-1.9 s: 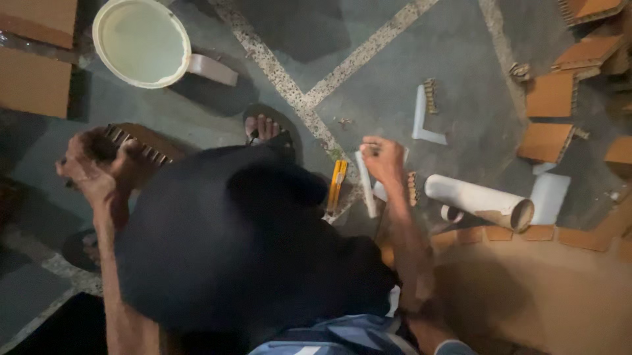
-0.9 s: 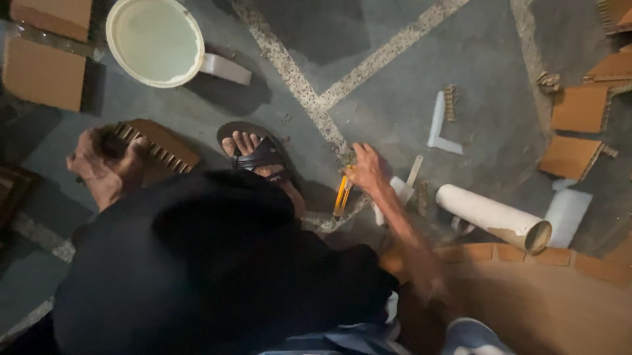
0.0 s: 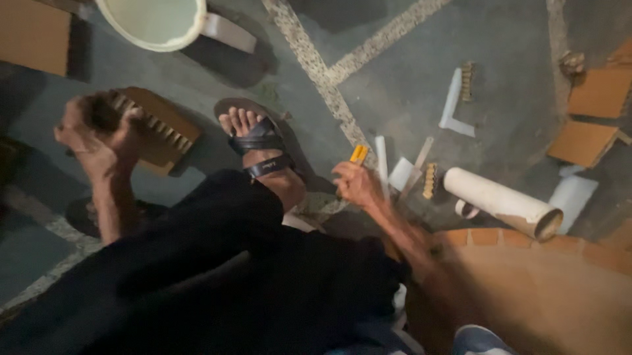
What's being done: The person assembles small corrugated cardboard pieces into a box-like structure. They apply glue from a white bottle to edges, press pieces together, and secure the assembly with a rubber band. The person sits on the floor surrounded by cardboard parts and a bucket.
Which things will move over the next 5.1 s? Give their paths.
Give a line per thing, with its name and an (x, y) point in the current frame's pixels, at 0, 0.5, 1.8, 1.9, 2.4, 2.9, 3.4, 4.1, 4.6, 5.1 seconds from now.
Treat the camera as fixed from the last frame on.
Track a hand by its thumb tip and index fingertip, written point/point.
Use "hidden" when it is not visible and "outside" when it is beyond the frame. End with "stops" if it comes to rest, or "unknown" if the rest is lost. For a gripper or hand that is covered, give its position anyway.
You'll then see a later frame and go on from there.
honeycomb cardboard corner assembly: (141, 128) (149, 137) (145, 135) (145, 137) (143, 139) (143, 140) (141, 137) (143, 138) stops
yellow utility knife: (354, 164) (354, 177) (373, 187) stops
left hand: (132, 121)/(98, 108) (136, 125)/(116, 120) (137, 129)/(108, 115) (138, 129)/(112, 115) (142, 129)/(120, 118) (143, 130)/(115, 116) (138, 124)/(111, 112) (142, 127)/(113, 114) (142, 133)/(116, 122) (144, 128)/(119, 115)
right hand: (338, 176)/(333, 169) (350, 190)/(360, 177) (352, 174)/(353, 175) (362, 164)/(363, 165) (354, 129)/(354, 124) (299, 117)/(298, 104) (338, 101)/(340, 92) (544, 192)/(567, 220) (530, 184)/(533, 207) (547, 195)/(553, 221)

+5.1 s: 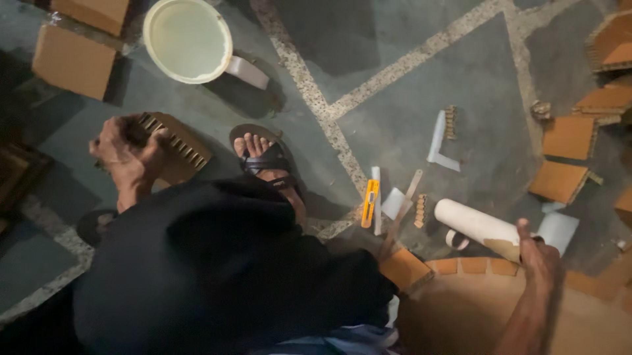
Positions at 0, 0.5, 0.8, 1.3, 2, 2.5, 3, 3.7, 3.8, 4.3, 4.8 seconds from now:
honeycomb cardboard corner assembly: (161, 148) (155, 151) (166, 157) (164, 154) (166, 153) (166, 152) (164, 150) (188, 141) (191, 143) (189, 142) (185, 144)
white cardboard tube: (488, 231) (560, 209) (485, 96) (437, 60) stops
green rubber band: hidden hidden hidden hidden hidden hidden hidden (222, 46) (210, 61) (174, 106) (173, 108)
bunch of colored rubber bands: hidden hidden hidden (500, 43) (288, 111) stops
left hand: (160, 137)/(141, 123) (165, 140)/(142, 129) (169, 143)/(146, 132) (170, 141)/(147, 131) (168, 140)/(147, 126) (168, 140)/(146, 128) (169, 138)/(147, 125) (197, 122)/(173, 109) (197, 119)/(169, 107) (177, 110)/(171, 106) (169, 112)/(173, 111)
right hand: (520, 223)/(528, 251) (558, 226)/(584, 232) (496, 112)/(517, 102) (482, 53)/(502, 50) (322, 113)/(318, 103) (316, 118)/(309, 110) (298, 137)/(301, 131) (226, 35)/(231, 18) (194, 79)/(195, 64) (176, 103)/(181, 101) (174, 106)/(180, 103)

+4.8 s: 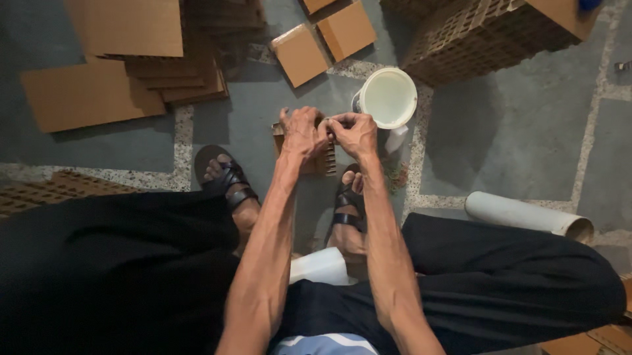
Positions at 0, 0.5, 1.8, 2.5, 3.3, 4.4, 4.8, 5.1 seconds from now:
honeycomb cardboard corner assembly: (310, 147) (308, 149) (316, 150) (308, 152) (315, 160) (305, 151) (306, 150) (305, 128)
left hand: (323, 121)/(322, 121) (323, 122)/(323, 119) (329, 135)/(324, 116) (264, 132)/(261, 120) (270, 149)/(277, 157) (342, 158)/(327, 154) (349, 162)/(330, 156) (338, 146)/(320, 136)
right hand: (332, 121)/(333, 121) (362, 125)/(350, 128) (328, 135)/(330, 116) (315, 157)/(329, 127) (316, 160)/(345, 125) (311, 185)/(333, 163) (314, 179)/(335, 159) (312, 160)/(335, 136)

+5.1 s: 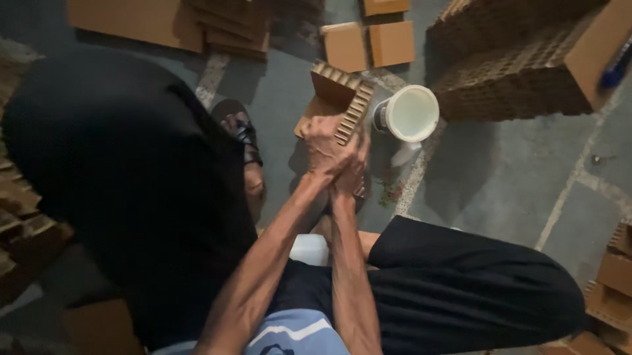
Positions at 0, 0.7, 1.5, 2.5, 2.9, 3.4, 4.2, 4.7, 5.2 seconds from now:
honeycomb cardboard corner assembly: (336, 104) (385, 165) (368, 183) (371, 178) (370, 177) (369, 173) (373, 194) (380, 207) (381, 205)
green rubber band: hidden (394, 155) (379, 176) (382, 169) (381, 169) (381, 167) (384, 195) (394, 212) (396, 215)
left hand: (360, 129)/(347, 115) (360, 123)/(368, 131) (352, 143)/(353, 152) (344, 141)/(353, 148) (339, 139)/(348, 146) (339, 139)/(349, 145) (345, 151)/(353, 155) (369, 172)/(368, 173) (372, 172)/(368, 168)
right hand: (328, 137)/(358, 122) (381, 245)/(522, 167) (342, 238)/(451, 154) (371, 223)/(461, 196) (380, 232)/(459, 216) (363, 244)/(482, 211) (493, 230)/(480, 147) (479, 167)/(416, 146) (471, 171)/(414, 148)

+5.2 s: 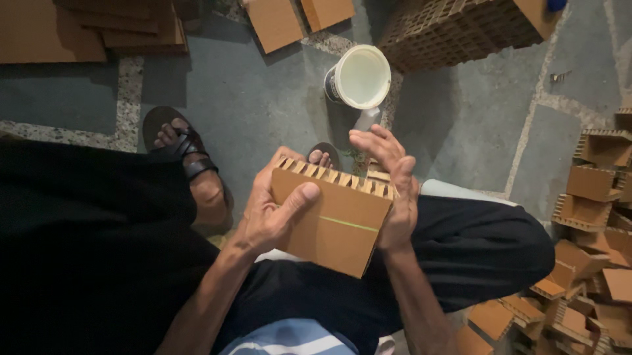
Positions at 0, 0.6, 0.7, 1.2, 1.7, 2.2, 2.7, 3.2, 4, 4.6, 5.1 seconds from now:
honeycomb cardboard corner assembly: (331, 217) (333, 215) (334, 216) (334, 218) (333, 214) (330, 210) (322, 206) (320, 203) (324, 204) (331, 201) (323, 210)
green rubber band: (349, 224) (349, 221) (350, 221) (351, 223) (350, 220) (345, 211) (335, 203) (333, 202) (336, 203) (334, 199) (335, 209)
left hand: (312, 185)/(311, 175) (316, 186)/(313, 176) (316, 187)/(313, 177) (317, 187)/(316, 177) (318, 188)/(314, 178) (312, 179)/(312, 171) (296, 170)/(299, 166) (298, 170)/(299, 168) (296, 170)/(302, 167) (281, 166)/(297, 164) (292, 173)/(301, 166)
right hand: (414, 162)/(352, 143) (421, 144)/(350, 144) (422, 144)/(350, 144) (425, 133)/(353, 147) (417, 128)/(349, 147) (445, 131)/(389, 108) (398, 159)/(415, 122) (393, 157)/(421, 118) (388, 184)/(427, 143) (451, 210)/(490, 154) (477, 266)/(485, 160)

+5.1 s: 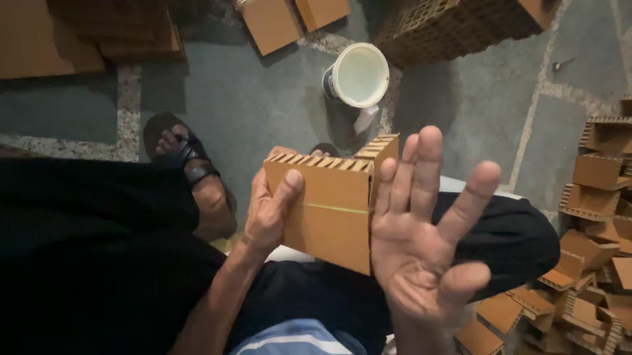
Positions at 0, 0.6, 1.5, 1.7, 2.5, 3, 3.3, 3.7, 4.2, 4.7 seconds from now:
honeycomb cardboard corner assembly: (326, 209) (324, 208) (322, 203) (321, 203) (319, 204) (318, 203) (322, 199) (317, 199) (321, 203) (322, 201)
green rubber band: (338, 208) (341, 207) (337, 201) (336, 201) (335, 202) (333, 196) (338, 197) stops
left hand: (295, 172)/(304, 165) (305, 180)/(309, 175) (303, 174)/(306, 167) (300, 171)/(301, 166) (296, 169)/(302, 163) (291, 166)/(299, 162) (295, 164)/(300, 157) (289, 160)/(298, 153) (294, 162)/(302, 159) (296, 163)/(303, 158)
right hand: (483, 267)/(492, 157) (479, 238)/(478, 133) (477, 229)/(459, 130) (480, 233)/(461, 132) (493, 236)/(465, 126) (491, 209)/(440, 103) (505, 240)/(479, 126) (491, 226)/(460, 110) (505, 211)/(441, 95) (476, 198)/(414, 98)

